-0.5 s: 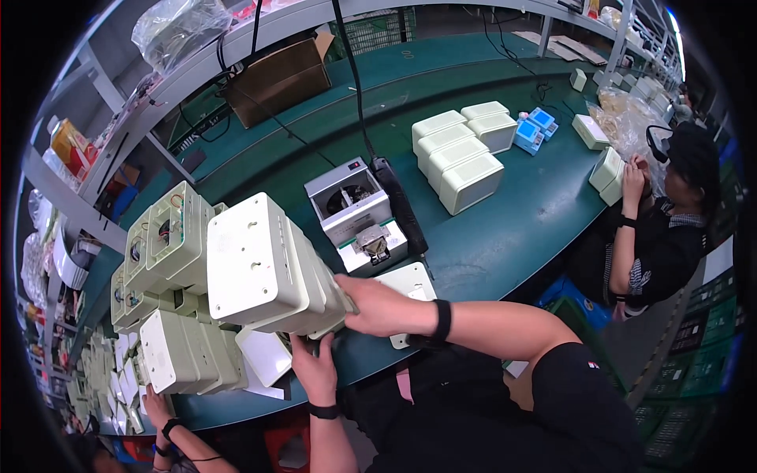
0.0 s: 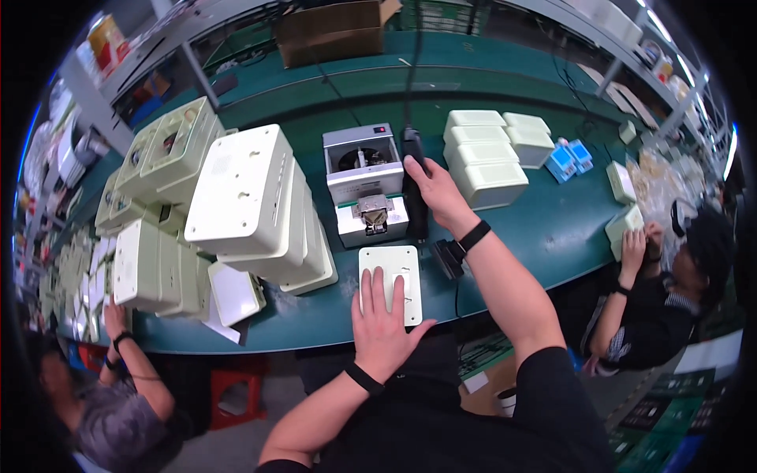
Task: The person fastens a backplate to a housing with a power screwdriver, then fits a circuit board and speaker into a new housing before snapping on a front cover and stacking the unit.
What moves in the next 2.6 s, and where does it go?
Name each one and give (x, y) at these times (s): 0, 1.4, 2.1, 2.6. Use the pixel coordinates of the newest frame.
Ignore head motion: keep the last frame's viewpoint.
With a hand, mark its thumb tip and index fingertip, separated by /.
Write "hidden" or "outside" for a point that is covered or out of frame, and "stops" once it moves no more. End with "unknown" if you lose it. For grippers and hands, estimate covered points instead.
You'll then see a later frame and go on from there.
black power screwdriver: (415, 183) (539, 228) (451, 149) (436, 171)
cream housing with backplate: (390, 285) (408, 275) (408, 283) (392, 294)
left hand: (425, 323)/(398, 282) (455, 308)/(444, 252) (399, 322)/(398, 267) (388, 329)/(363, 271)
right hand: (403, 161)/(407, 165) (533, 216)/(537, 200) (427, 127)/(430, 124) (392, 167)/(398, 159)

